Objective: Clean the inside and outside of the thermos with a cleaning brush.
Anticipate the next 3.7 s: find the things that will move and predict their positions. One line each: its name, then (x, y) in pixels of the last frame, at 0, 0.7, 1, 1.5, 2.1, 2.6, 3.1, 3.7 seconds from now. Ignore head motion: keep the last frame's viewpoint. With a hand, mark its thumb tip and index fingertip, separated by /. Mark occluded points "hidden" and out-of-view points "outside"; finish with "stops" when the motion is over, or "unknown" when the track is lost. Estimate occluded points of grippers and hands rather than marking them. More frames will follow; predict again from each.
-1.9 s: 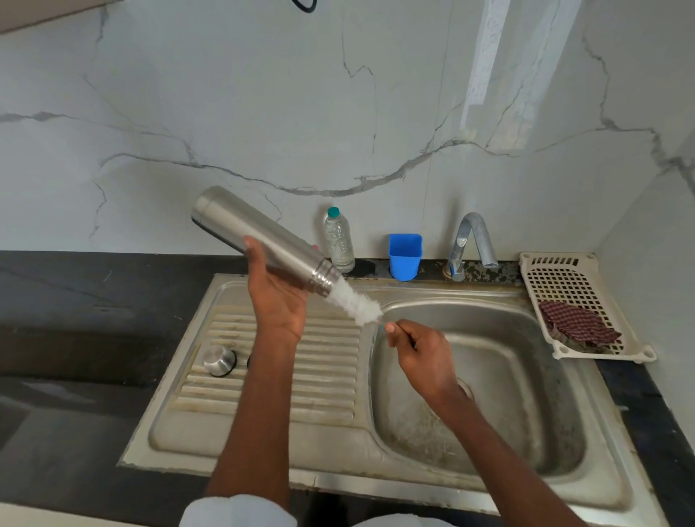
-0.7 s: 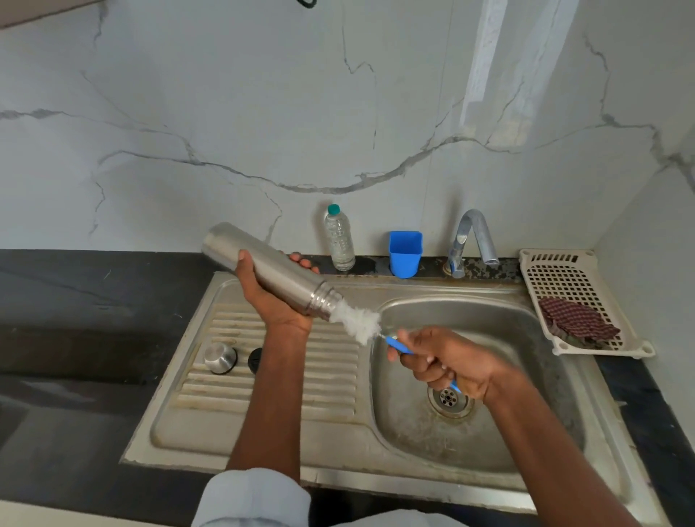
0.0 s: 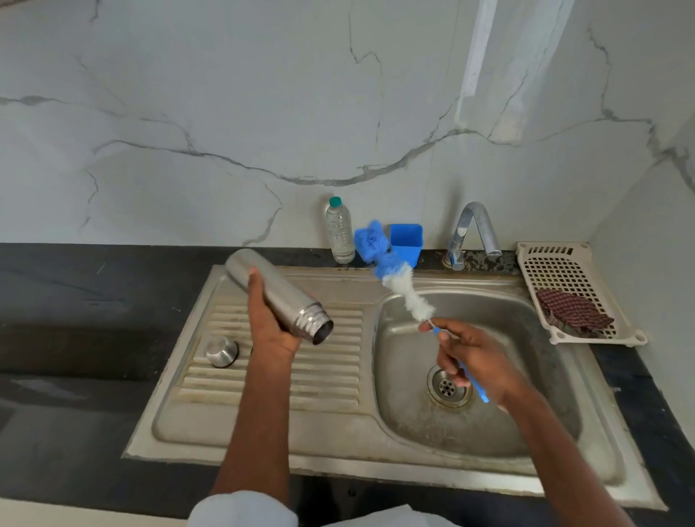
stainless steel thermos: (279, 294) (332, 291) (332, 291) (333, 291) (343, 291) (349, 292) (356, 296) (331, 300)
blue and white bottle brush: (414, 300) (388, 305) (368, 302) (400, 260) (394, 296) (397, 296) (414, 269) (383, 321)
left hand: (263, 267)/(288, 277) (307, 257)/(347, 252) unknown
right hand: (438, 341)/(424, 339) (374, 308)/(383, 305) (370, 298)/(372, 300) (399, 259)/(395, 278) (400, 297)/(397, 312) (403, 280)/(405, 303) (413, 263)/(418, 292) (385, 319)/(382, 330)

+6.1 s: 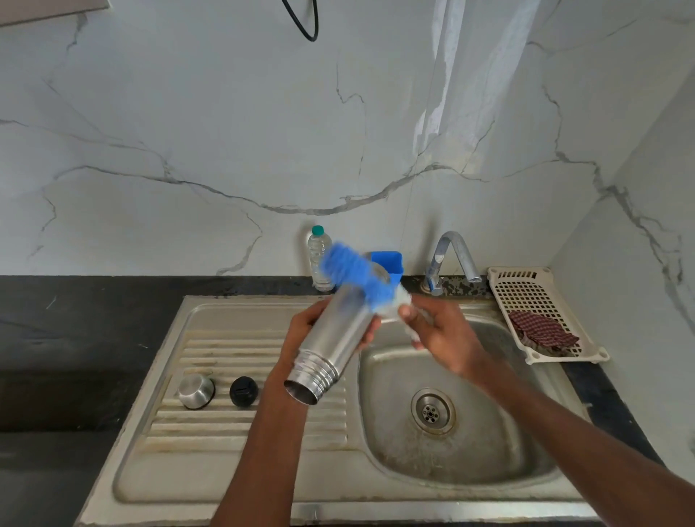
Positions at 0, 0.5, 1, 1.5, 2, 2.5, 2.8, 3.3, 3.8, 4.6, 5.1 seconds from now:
stainless steel thermos: (340, 329) (319, 335) (324, 312) (307, 330) (317, 336) (304, 327) (274, 320) (296, 329) (299, 342) (288, 306) (292, 305)
blue and white bottle brush: (400, 303) (391, 299) (397, 316) (389, 356) (388, 331) (373, 333) (409, 358) (420, 337) (404, 343) (396, 341) (392, 340)
left hand: (335, 309)/(344, 315) (318, 306)/(348, 316) (315, 282)/(302, 296) (302, 306)/(299, 329) (303, 314)/(313, 333) (283, 305)/(299, 327) (252, 301)/(272, 322) (284, 285)/(302, 298) (300, 298)/(322, 323) (271, 292)/(276, 282) (293, 290)/(268, 286)
right hand: (400, 301)/(397, 320) (390, 299)/(392, 315) (398, 303)/(396, 292) (391, 358)/(394, 329) (392, 334)/(393, 311) (378, 341)/(376, 314) (416, 362)/(407, 339) (405, 322)/(392, 309) (389, 336)/(380, 324) unknown

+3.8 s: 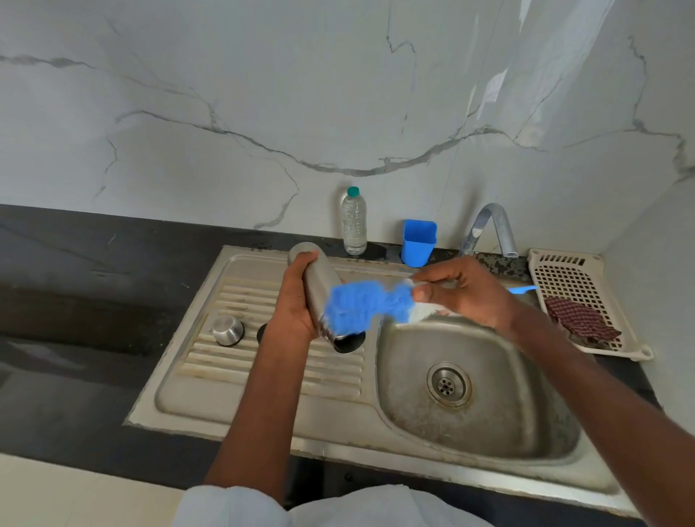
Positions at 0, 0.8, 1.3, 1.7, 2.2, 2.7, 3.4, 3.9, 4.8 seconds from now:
stainless steel thermos: (323, 294) (315, 258) (319, 259) (316, 260) (327, 261) (325, 262) (314, 267) (315, 279) (297, 263)
blue and white bottle brush: (425, 304) (417, 303) (413, 303) (391, 301) (403, 289) (409, 274) (428, 281) (428, 286) (391, 297)
left hand: (327, 252)/(347, 280) (299, 241)/(306, 236) (321, 242)/(298, 238) (311, 234)/(308, 259) (317, 232)/(326, 258) (311, 231)/(314, 259) (297, 227)/(312, 251) (315, 232)/(319, 257) (279, 228)/(309, 245)

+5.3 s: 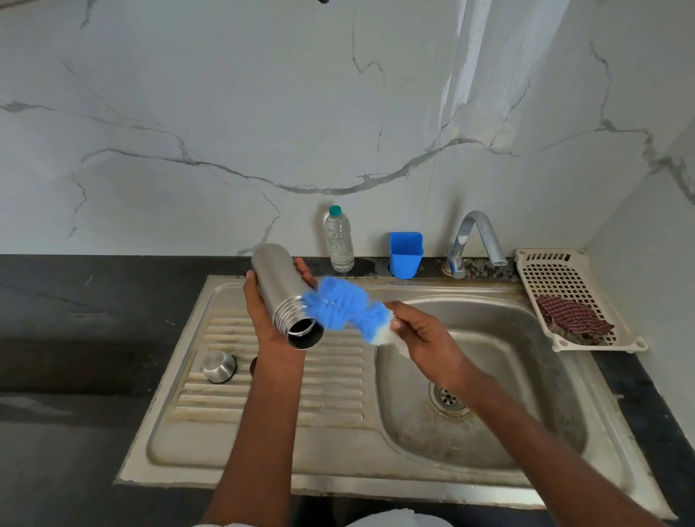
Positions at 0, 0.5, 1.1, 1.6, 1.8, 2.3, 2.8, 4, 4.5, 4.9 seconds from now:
stainless steel thermos: (286, 293) (292, 302) (299, 305) (306, 295) (308, 302) (305, 300) (331, 327) (356, 315) (348, 333) (353, 318)
blue and white bottle brush: (391, 331) (387, 342) (389, 345) (394, 344) (396, 346) (394, 365) (400, 312) (423, 285) (432, 290) (409, 312)
left hand: (262, 269)/(300, 266) (271, 284)/(313, 273) (272, 279)/(311, 274) (285, 282)/(321, 274) (288, 277)/(327, 274) (292, 276)/(327, 282) (311, 282)/(354, 304) (378, 332)/(355, 281) (365, 313)/(357, 289) (346, 288)/(361, 285)
right hand: (389, 317)/(369, 306) (388, 331)/(371, 323) (392, 331)/(375, 321) (398, 333)/(381, 327) (397, 329)/(381, 324) (393, 348)/(378, 343) (402, 301)/(395, 284) (428, 280)/(422, 256) (434, 283)/(433, 256) (415, 311)/(420, 282)

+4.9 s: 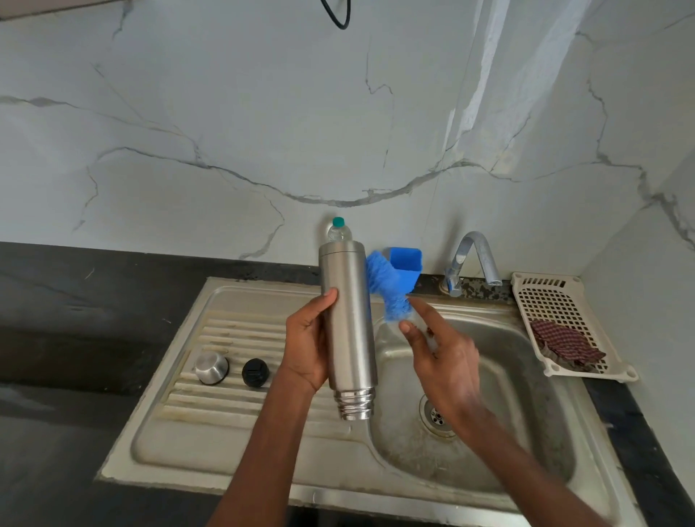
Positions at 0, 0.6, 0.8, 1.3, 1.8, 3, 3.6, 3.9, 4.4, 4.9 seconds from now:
stainless steel thermos: (349, 326) (346, 339) (345, 339) (348, 347) (356, 355) (339, 363) (342, 351) (341, 348) (318, 306) (317, 312)
blue and white bottle brush: (404, 324) (406, 319) (403, 324) (404, 321) (400, 329) (427, 309) (421, 313) (413, 314) (391, 350) (394, 351)
left hand: (344, 295)/(359, 295) (339, 281)/(371, 294) (336, 283)/(368, 296) (339, 290)/(366, 298) (342, 290)/(367, 301) (373, 335)/(365, 310) (377, 344)/(359, 298) (374, 352)/(357, 299) (307, 288)/(298, 275) (319, 298)/(298, 280)
right hand: (410, 322)/(416, 295) (406, 316)/(414, 289) (404, 320)/(412, 291) (403, 321)/(411, 292) (400, 329)/(405, 300) (419, 302)/(419, 279) (411, 309)/(406, 286) (399, 311)/(395, 285) (387, 350)/(391, 327) (383, 343)/(388, 327)

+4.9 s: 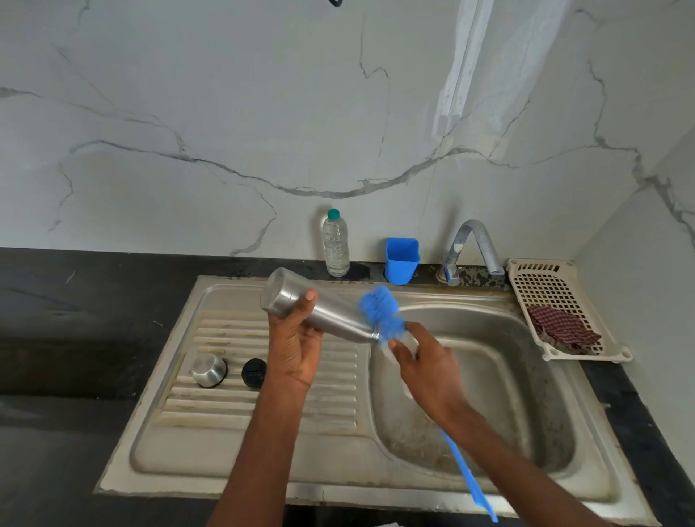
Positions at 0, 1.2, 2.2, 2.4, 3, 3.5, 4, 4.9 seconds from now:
stainless steel thermos: (319, 310) (316, 339) (319, 335) (283, 331) (207, 310) (187, 301) (187, 311) (189, 309)
blue and white bottle brush: (400, 346) (385, 357) (365, 330) (367, 389) (346, 366) (294, 360) (286, 362) (280, 361)
left hand: (322, 296)/(297, 277) (297, 291)/(325, 305) (304, 301)/(320, 311) (289, 318)/(290, 325) (204, 304)/(172, 295) (212, 308)/(173, 278) (210, 321)/(172, 291) (210, 320)/(182, 298)
right hand: (388, 338)/(392, 322) (380, 351)/(366, 327) (360, 332)/(354, 313) (363, 369)/(351, 352) (333, 348)/(333, 344) (285, 349)/(287, 343) (275, 352)/(279, 344) (272, 355)/(277, 347)

